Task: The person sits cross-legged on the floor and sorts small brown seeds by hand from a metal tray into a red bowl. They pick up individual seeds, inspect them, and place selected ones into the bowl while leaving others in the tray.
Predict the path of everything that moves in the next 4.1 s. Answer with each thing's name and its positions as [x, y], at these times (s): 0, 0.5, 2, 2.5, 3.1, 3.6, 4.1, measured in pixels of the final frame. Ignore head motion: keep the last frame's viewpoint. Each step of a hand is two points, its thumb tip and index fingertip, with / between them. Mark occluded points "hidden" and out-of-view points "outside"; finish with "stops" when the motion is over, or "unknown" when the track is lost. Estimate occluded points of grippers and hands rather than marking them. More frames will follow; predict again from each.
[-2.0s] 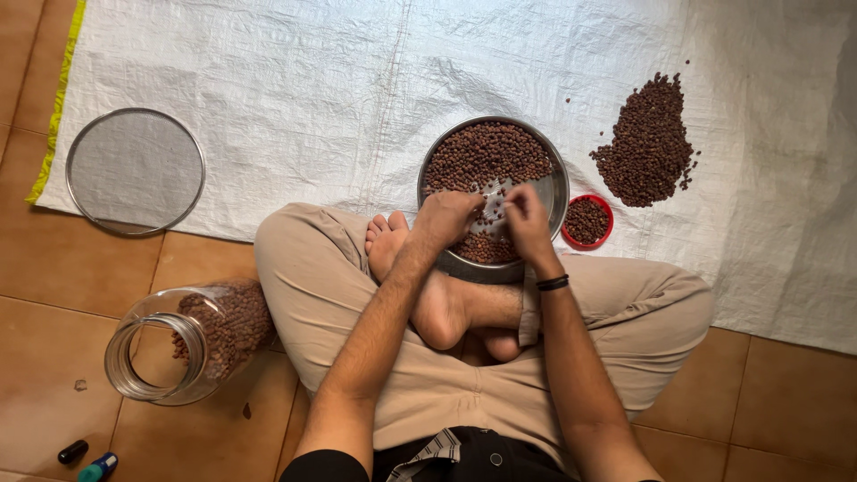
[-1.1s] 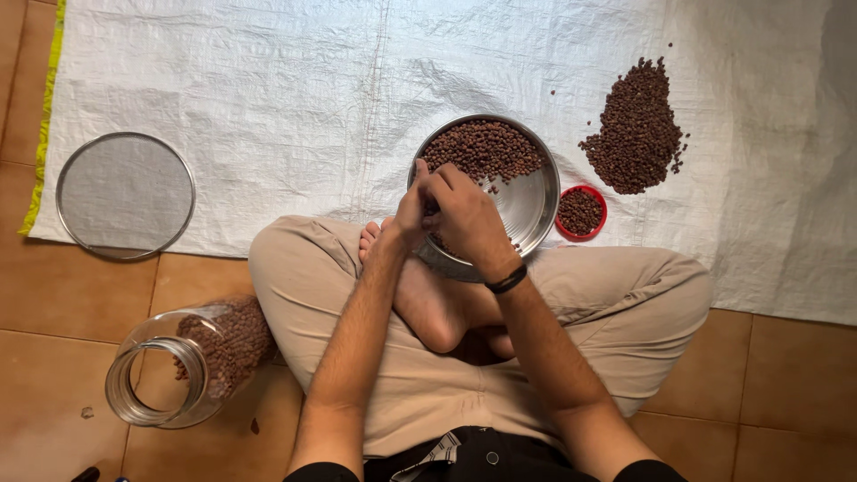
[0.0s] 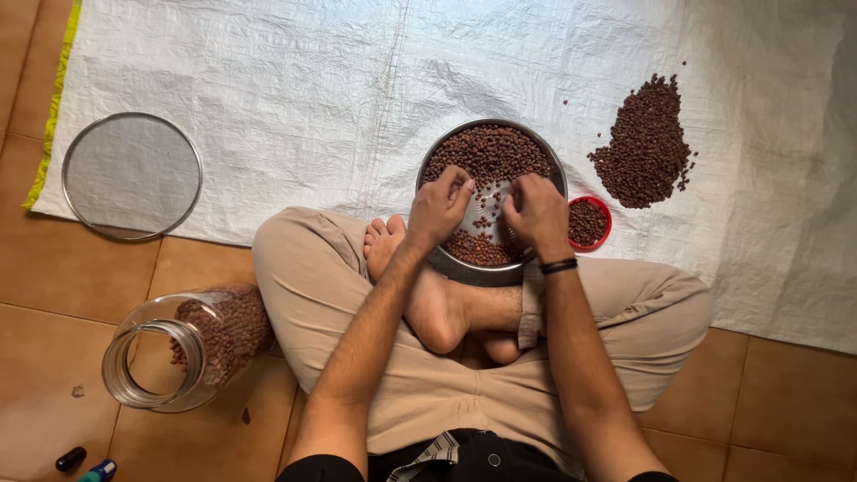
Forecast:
left hand: [469, 182]/[464, 186] [445, 165]/[458, 194] [412, 159]/[430, 176] [397, 159]/[415, 172] [407, 160]/[423, 175] stops
right hand: [509, 196]/[517, 196] [506, 186]/[505, 178] [520, 218]/[500, 206] [513, 224]/[490, 208] [521, 222]/[507, 212] [520, 231]/[498, 217] [464, 225]/[447, 206]

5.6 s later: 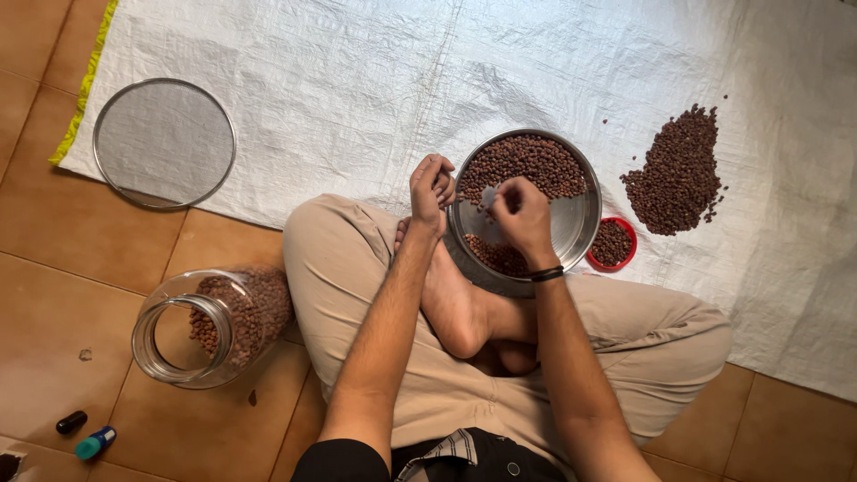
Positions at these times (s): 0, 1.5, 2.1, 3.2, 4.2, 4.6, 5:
right hand: [498, 196]/[500, 194] [516, 194]/[510, 188] [494, 201]/[499, 198] [520, 211]/[519, 206] [498, 219]/[500, 212] [500, 219]/[501, 218] [534, 214]/[530, 205]

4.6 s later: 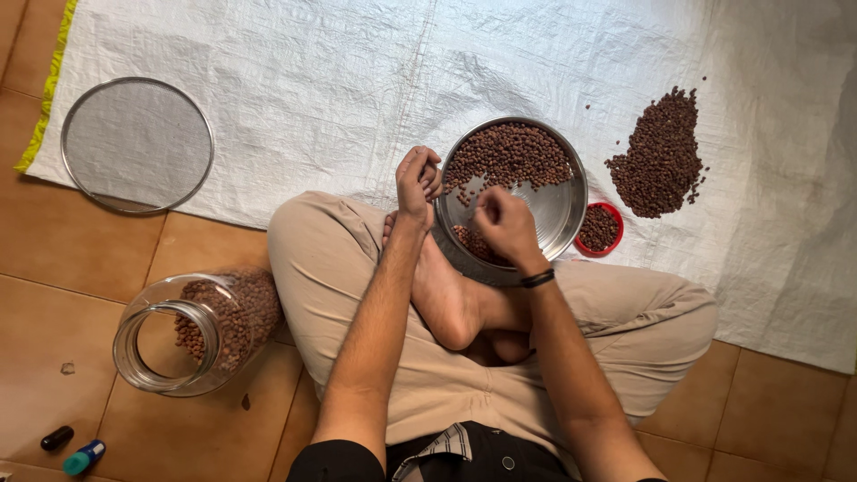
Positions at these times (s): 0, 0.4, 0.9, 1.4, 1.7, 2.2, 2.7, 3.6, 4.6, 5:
right hand: [482, 210]/[483, 209] [516, 204]/[511, 195] [505, 207]/[501, 200] [533, 196]/[528, 192] [507, 213]/[506, 207] [506, 208]/[506, 205] [509, 200]/[508, 198] [497, 194]/[499, 191] [522, 187]/[516, 185] [491, 191]/[488, 185]

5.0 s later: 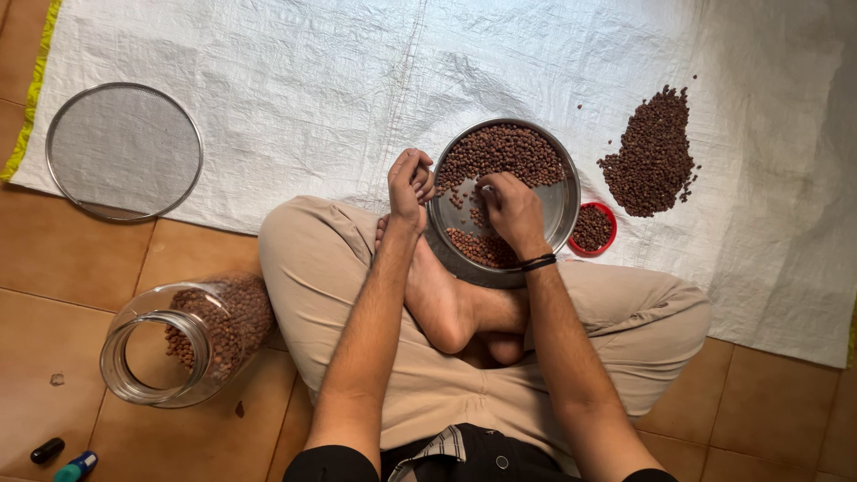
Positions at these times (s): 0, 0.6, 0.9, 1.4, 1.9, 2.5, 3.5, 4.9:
handful of brown seeds: [418, 178] [461, 226] [483, 250] [522, 294] hidden hidden [638, 208] hidden
left hand: [413, 152]/[425, 165] [431, 167]/[445, 186] [480, 255]/[503, 262] [519, 259]/[536, 292] [598, 292]/[588, 304] [624, 346]/[653, 319] [446, 196]/[456, 192] [440, 193]/[445, 188]
right hand: [486, 190]/[484, 185] [518, 205]/[510, 206] [501, 266]/[496, 254] [565, 282]/[565, 276] [562, 265]/[533, 267] [570, 254]/[558, 261] [672, 194]/[648, 201] [623, 200]/[619, 190]

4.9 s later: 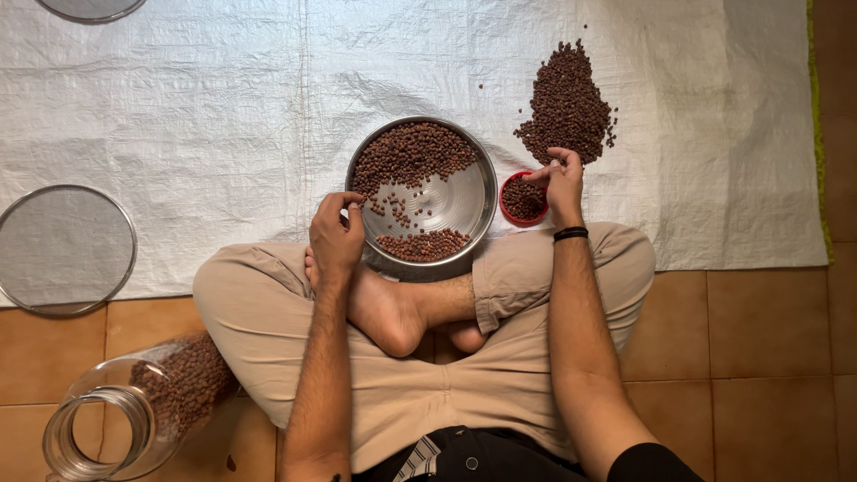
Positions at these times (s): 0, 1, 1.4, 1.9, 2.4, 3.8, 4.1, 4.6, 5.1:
left hand: [351, 204]/[357, 198] [361, 215]/[353, 194] [364, 219]/[355, 188] [371, 210]/[368, 194] [371, 211]/[375, 202] [349, 189]/[358, 196] [374, 199]/[367, 193] [378, 203]/[372, 199] [348, 188]/[355, 193]
right hand: [558, 160]/[552, 152] [403, 204]/[388, 185] [408, 196]/[392, 181] [392, 202]/[390, 194] [415, 189]/[405, 180] [416, 185]/[414, 184] [395, 198]/[394, 192] [415, 182]/[415, 181] [393, 199]/[396, 194]

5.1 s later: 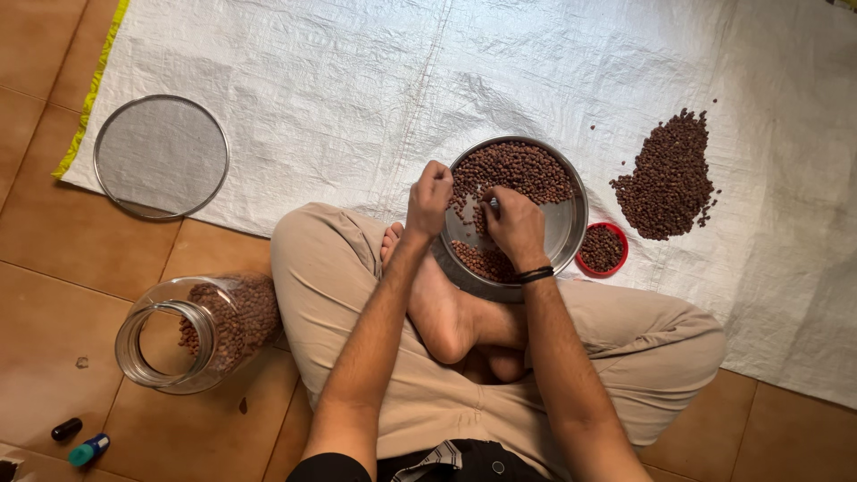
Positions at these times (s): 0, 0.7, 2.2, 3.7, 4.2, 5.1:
left hand: [448, 179]/[451, 186] [465, 195]/[470, 189] [449, 173]/[453, 176] [464, 193]/[476, 187] [478, 193]/[476, 193] [519, 281]/[525, 308]
right hand: [484, 203]/[489, 198] [497, 197]/[491, 186] [500, 184]/[496, 182] [519, 219]/[510, 220] [525, 242]/[517, 241] [566, 312]/[566, 302]

